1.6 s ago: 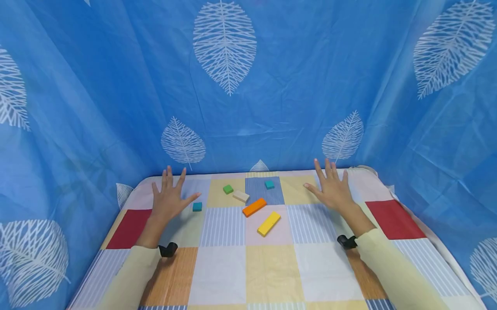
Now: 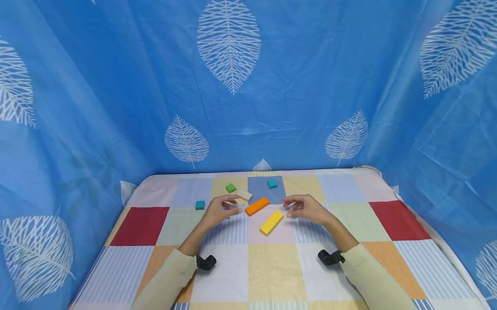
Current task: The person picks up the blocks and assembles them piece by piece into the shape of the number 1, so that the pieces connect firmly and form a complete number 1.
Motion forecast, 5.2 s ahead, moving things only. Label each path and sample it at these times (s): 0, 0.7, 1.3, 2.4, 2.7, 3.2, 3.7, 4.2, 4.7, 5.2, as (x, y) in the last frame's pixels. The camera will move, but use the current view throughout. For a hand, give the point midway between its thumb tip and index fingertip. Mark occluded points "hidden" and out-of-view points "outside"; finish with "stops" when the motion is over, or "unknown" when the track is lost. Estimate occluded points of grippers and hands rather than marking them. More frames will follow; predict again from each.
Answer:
long orange block: (257, 206) (257, 206) (257, 206) (256, 206) (255, 206) (254, 206) (252, 205) (249, 212) (247, 226) (249, 234)
left hand: (242, 204) (252, 210) (252, 211) (250, 210) (248, 210) (247, 209) (246, 209) (242, 216) (240, 228) (241, 236)
right hand: (287, 209) (280, 216) (278, 218) (279, 218) (279, 219) (279, 221) (280, 221) (278, 218) (277, 214) (275, 213)

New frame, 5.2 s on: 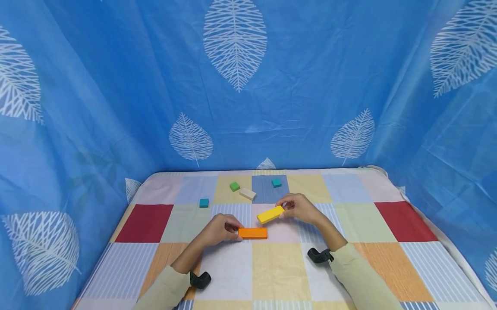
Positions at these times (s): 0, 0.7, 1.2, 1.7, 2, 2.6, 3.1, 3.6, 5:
long yellow block: (270, 214) (268, 220) (266, 221) (266, 221) (265, 221) (261, 221) (259, 222) (258, 221) (255, 222)
right hand: (279, 212) (275, 216) (276, 214) (279, 214) (276, 213) (270, 212) (266, 212) (264, 211) (260, 214)

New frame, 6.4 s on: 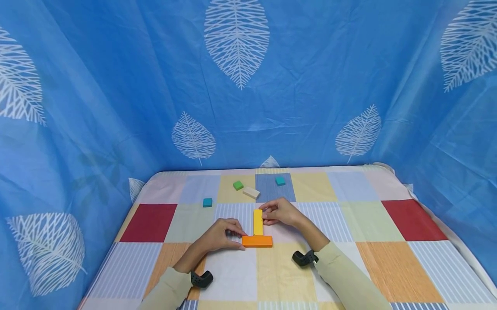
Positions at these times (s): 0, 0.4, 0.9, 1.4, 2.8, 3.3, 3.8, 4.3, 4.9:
plain wooden block: (252, 193) (252, 193) (252, 193) (252, 193) (251, 193) (254, 196) (259, 200) stops
right hand: (263, 214) (263, 214) (266, 203) (261, 192) (256, 197) (260, 198) (266, 201) stops

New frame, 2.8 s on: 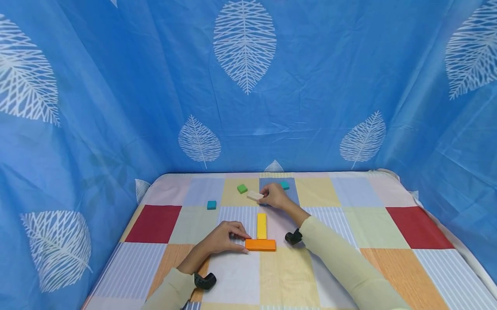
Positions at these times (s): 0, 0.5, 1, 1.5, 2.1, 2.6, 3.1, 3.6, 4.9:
plain wooden block: (256, 196) (259, 199) (264, 203) (265, 204) (265, 203) (266, 203) (268, 205) (268, 205) (264, 204)
right hand: (260, 200) (264, 202) (270, 205) (271, 202) (271, 203) (271, 203) (273, 203) (275, 201) (266, 198)

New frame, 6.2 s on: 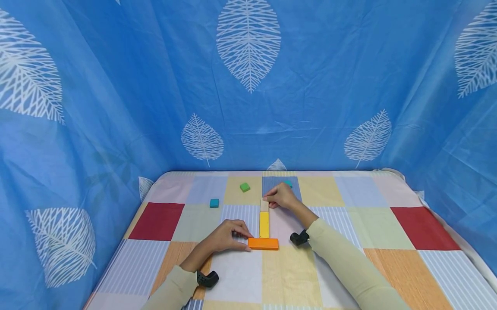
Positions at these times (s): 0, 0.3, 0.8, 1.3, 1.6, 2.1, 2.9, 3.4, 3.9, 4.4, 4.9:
right hand: (265, 199) (265, 200) (265, 200) (265, 200) (265, 199) (270, 193) (288, 178) (293, 182) (291, 183) (289, 184) (287, 184)

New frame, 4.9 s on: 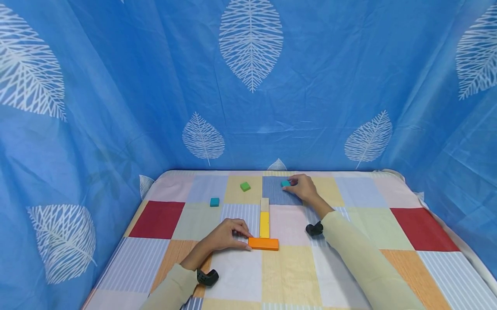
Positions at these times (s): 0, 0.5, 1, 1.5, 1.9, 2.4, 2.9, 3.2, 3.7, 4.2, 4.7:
small teal block: (285, 183) (281, 184) (277, 186) (272, 188) (270, 188) (268, 190) (266, 190) stops
right hand: (288, 184) (282, 185) (278, 187) (274, 188) (272, 189) stops

